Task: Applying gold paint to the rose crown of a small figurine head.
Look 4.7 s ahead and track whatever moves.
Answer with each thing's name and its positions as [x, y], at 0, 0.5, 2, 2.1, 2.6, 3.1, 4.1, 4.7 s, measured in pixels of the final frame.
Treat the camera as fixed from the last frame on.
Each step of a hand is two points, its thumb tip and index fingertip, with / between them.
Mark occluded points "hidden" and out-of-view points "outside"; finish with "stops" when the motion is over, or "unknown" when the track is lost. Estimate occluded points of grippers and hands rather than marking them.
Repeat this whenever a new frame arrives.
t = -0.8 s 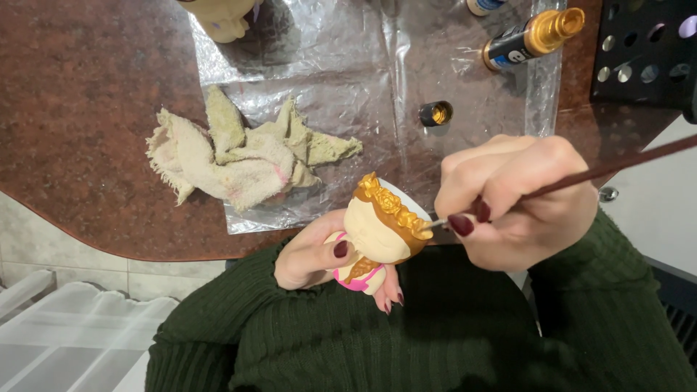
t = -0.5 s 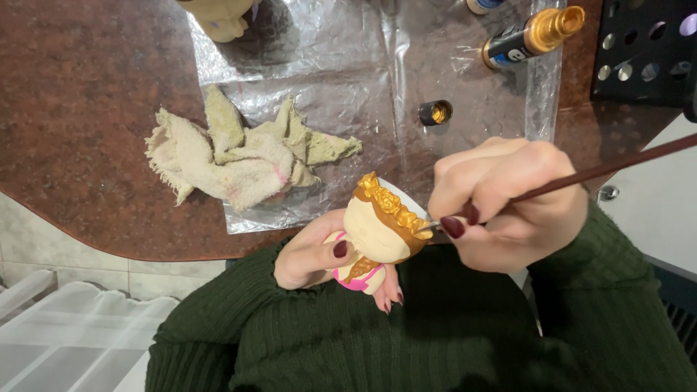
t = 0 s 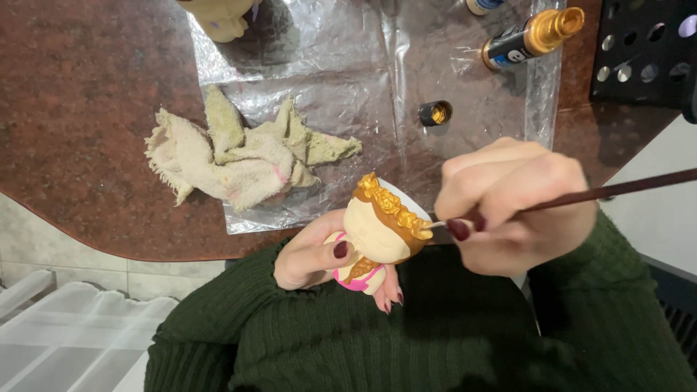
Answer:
thin paintbrush with dark red handle: [568, 198] [567, 192] [566, 219] [563, 220] [567, 219] [567, 218] [566, 214] [572, 214]
right hand: [436, 228]/[497, 211] [439, 224]/[501, 218] [450, 225]/[504, 214] [451, 226]/[508, 221] [451, 232]/[509, 223] [448, 234]/[507, 225] [452, 233]/[508, 215] [454, 232]/[508, 218]

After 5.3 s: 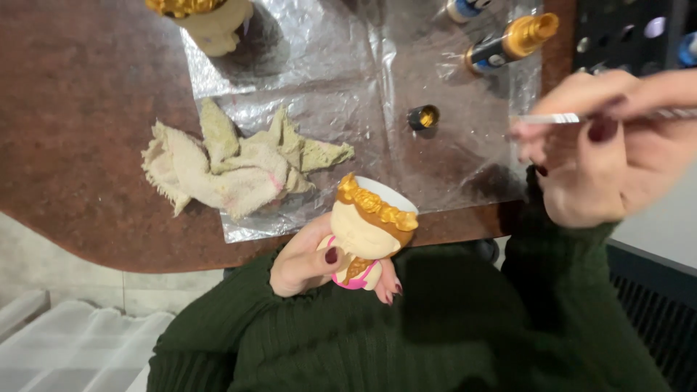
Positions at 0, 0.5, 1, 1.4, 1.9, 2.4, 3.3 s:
thin paintbrush with dark red handle: [626, 115] [522, 122] [518, 110] [585, 201] [583, 210] [587, 230] [593, 234]
left hand: [332, 254]/[390, 234] [332, 263]/[393, 225] [337, 267]/[396, 225] [357, 289]/[393, 215] [359, 291]/[392, 214] [361, 292]/[397, 226] [360, 294]/[392, 219]
right hand: [569, 125]/[590, 114] [455, 112]/[465, 106] [476, 106]/[480, 101] [510, 198]/[539, 187] [490, 214]/[530, 196] [482, 230]/[526, 211] [485, 242]/[526, 215]

